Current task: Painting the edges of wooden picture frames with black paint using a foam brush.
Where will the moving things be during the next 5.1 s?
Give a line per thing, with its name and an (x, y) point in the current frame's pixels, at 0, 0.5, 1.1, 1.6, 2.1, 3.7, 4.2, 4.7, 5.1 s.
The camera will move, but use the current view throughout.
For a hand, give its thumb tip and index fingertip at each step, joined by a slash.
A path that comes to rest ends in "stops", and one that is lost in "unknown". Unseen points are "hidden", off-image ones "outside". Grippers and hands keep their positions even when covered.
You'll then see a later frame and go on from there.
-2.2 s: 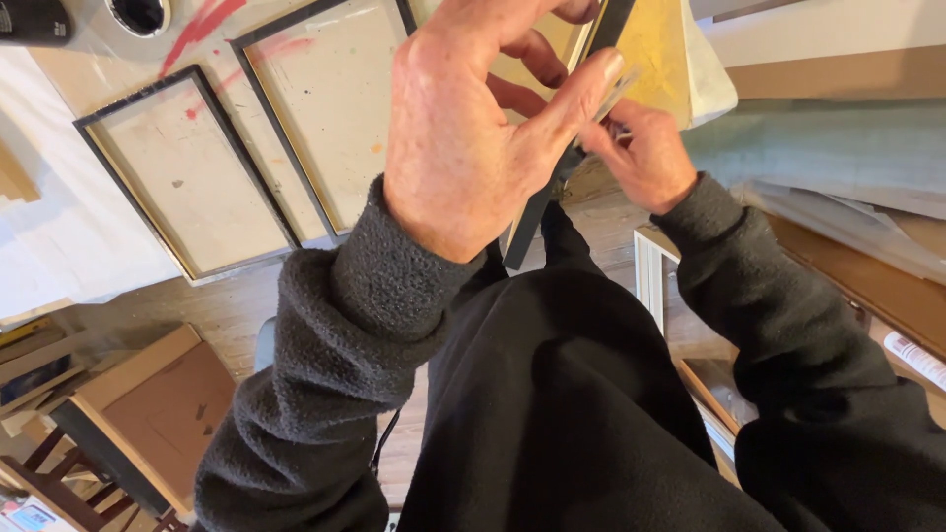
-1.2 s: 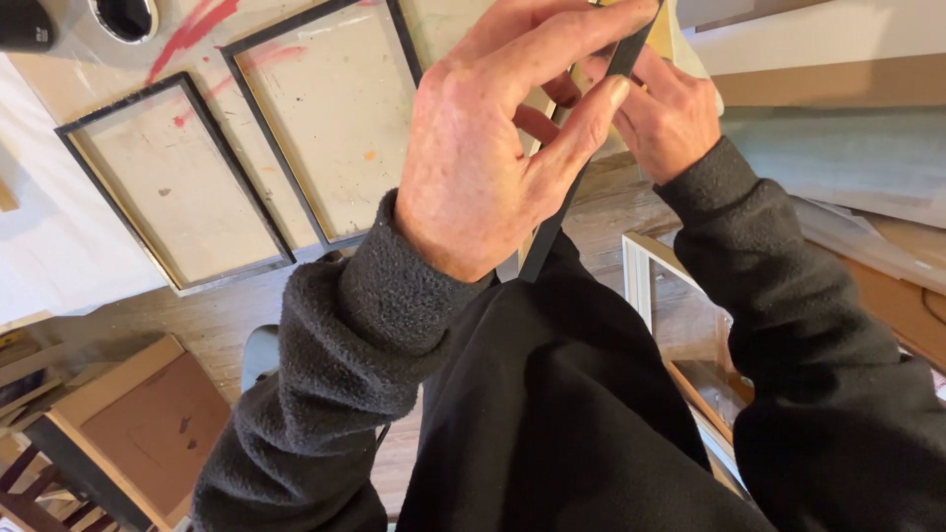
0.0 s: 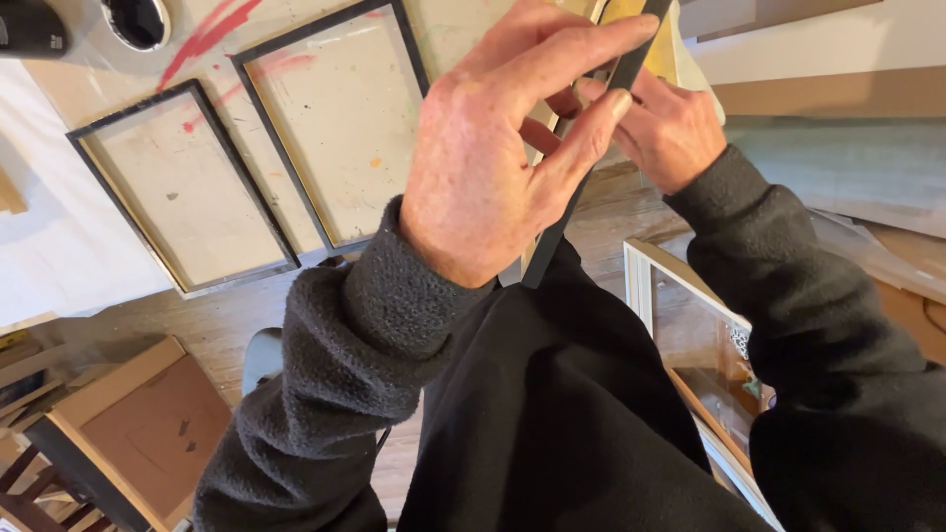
black-edged wooden picture frame: (588, 136) (579, 137) (581, 144) (582, 146) (576, 152) (611, 114) (584, 112) (560, 140) (571, 153)
foam brush with wooden handle: hidden (597, 141) (611, 115) (596, 154) (622, 140) hidden outside (646, 134) (605, 160)
left hand: (607, 109)/(631, 33) (604, 107)/(622, 33) (608, 110)/(629, 40) (607, 115)/(631, 43) (601, 118)/(618, 49) (529, 223)/(537, 202) (537, 228)/(541, 193) (540, 183)/(549, 153) (559, 183)/(567, 150)
right hand: (603, 108)/(590, 81) (597, 144)/(597, 122) (613, 128)/(608, 114) (604, 157)/(594, 146) (598, 158)/(604, 143) unknown

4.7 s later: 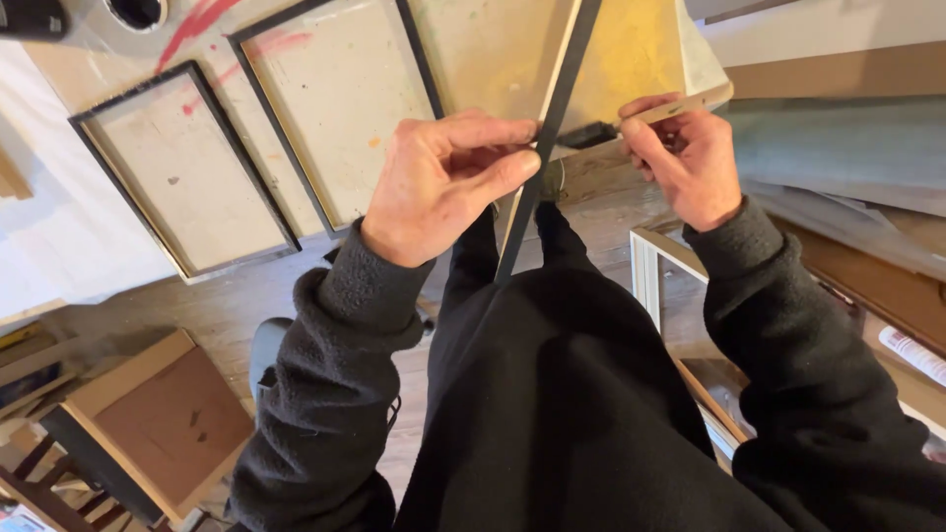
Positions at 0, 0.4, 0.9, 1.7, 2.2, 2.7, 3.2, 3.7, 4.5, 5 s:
foam brush with wooden handle: (639, 118) (599, 145) (583, 149) (585, 147) (598, 122) (614, 74) (613, 68) (602, 54) (599, 73) (593, 123)
right hand: (637, 119)/(632, 116) (590, 153)/(596, 142) (572, 163)/(580, 149) (575, 152)/(591, 145) (589, 118)/(599, 112) (612, 72)/(621, 77) (609, 86)/(617, 73) (608, 70)/(615, 66) (606, 88)/(614, 82) (601, 131)/(590, 113)

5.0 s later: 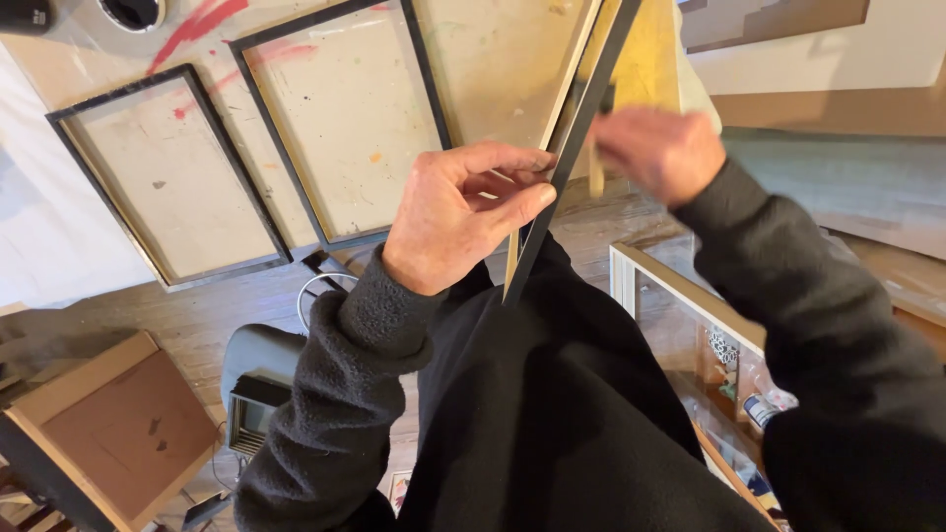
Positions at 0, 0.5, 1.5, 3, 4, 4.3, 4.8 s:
black-edged wooden picture frame: (571, 130) (565, 132) (566, 138) (593, 122) (565, 160) (571, 157) (566, 151)
foam brush with wooden handle: (599, 136) (588, 154) (803, 100) (921, 51) (595, 142) (586, 152) (584, 160)
left hand: (544, 195)/(550, 162) (540, 192)/(545, 161) (548, 189)/(553, 155) (533, 267)/(535, 249) (548, 191)/(552, 163) stops
right hand: (606, 144)/(596, 126) (598, 154)/(579, 132) (763, 114)/(762, 106) (831, 49)/(933, 4) (587, 142)/(588, 139) (566, 156)/(571, 144) (565, 161)/(572, 146)

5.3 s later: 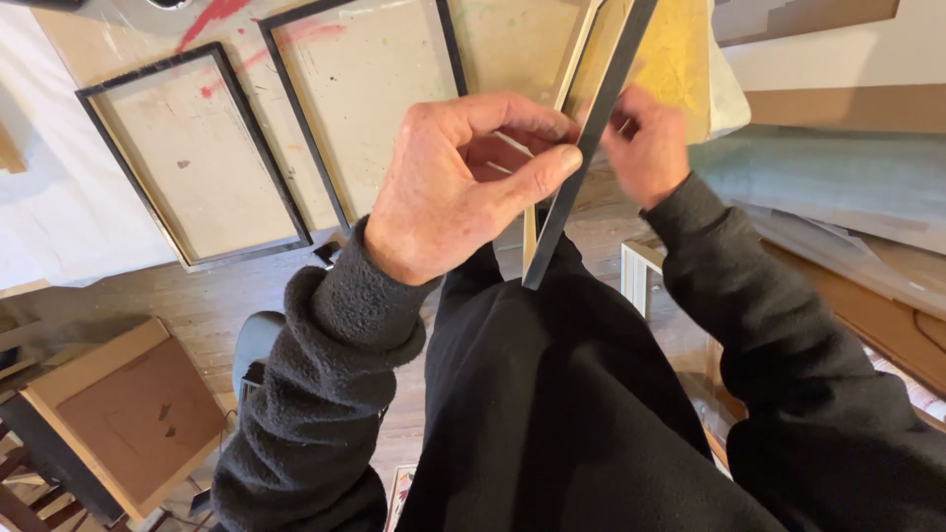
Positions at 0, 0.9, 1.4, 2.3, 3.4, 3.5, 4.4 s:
black-edged wooden picture frame: (584, 118) (586, 112) (580, 105) (576, 109) (574, 125) (576, 122) (579, 98)
foam brush with wooden handle: (613, 106) (601, 57) (592, 71) (574, 177) (605, 152) (603, 154) outside
left hand: (566, 162)/(570, 136) (566, 163)/(564, 145) (559, 160)/(559, 140) (557, 158)/(556, 139) (558, 165)/(559, 146) stops
right hand: (587, 120)/(597, 114) (595, 88)/(594, 73) (592, 99)/(591, 78) (580, 183)/(573, 162) (583, 170)/(599, 168) (583, 167)/(601, 164) outside

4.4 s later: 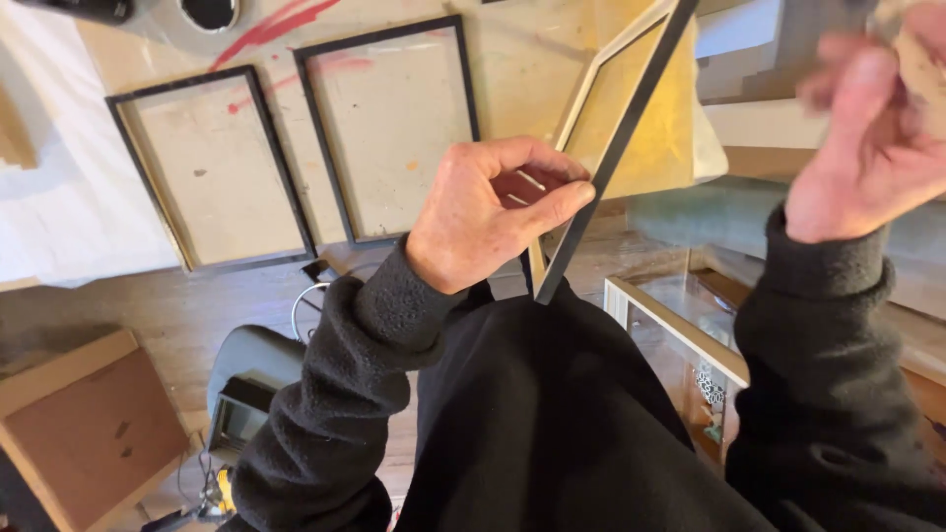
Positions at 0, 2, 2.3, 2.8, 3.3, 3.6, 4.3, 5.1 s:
black-edged wooden picture frame: (606, 136) (178, 407) (191, 380) (123, 331) (259, 141) (503, 77) (554, 93) (548, 91)
foam brush with wooden handle: (913, 52) outside outside outside outside (864, 23) (648, 118) (605, 144)
left hand: (581, 195)/(581, 181) outside outside outside (283, 382)/(251, 369) (487, 244)/(479, 224) (538, 235)/(533, 214) (537, 232)/(531, 213)
right hand: (848, 64)/(874, 31) outside outside outside outside (917, 11)/(868, 33) (634, 133)/(631, 101) (579, 171)/(576, 131)

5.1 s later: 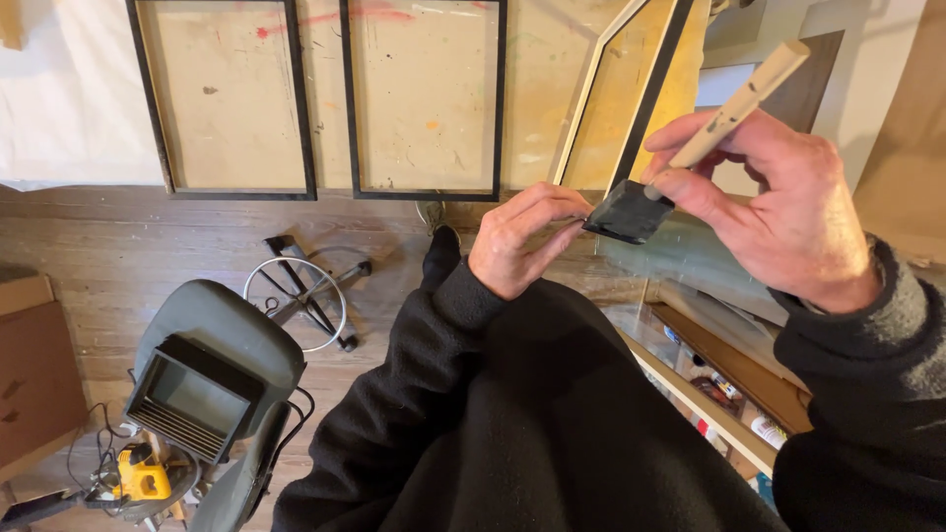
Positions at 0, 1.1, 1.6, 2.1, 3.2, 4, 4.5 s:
black-edged wooden picture frame: (621, 103) (626, 93) (629, 100) (630, 100) (623, 95) (667, 112) (622, 124)
foam brush with wooden handle: (687, 155) (755, 16) hidden hidden (726, 115) (915, 258) (825, 116)
left hand: (581, 229)/(583, 210) (585, 232)/(590, 208) (585, 238)/(593, 217) (584, 240)/(591, 218) (584, 232)/(593, 210) (652, 144)/(660, 123) (661, 11)/outside
right hand: (660, 175)/(661, 140) outside unknown

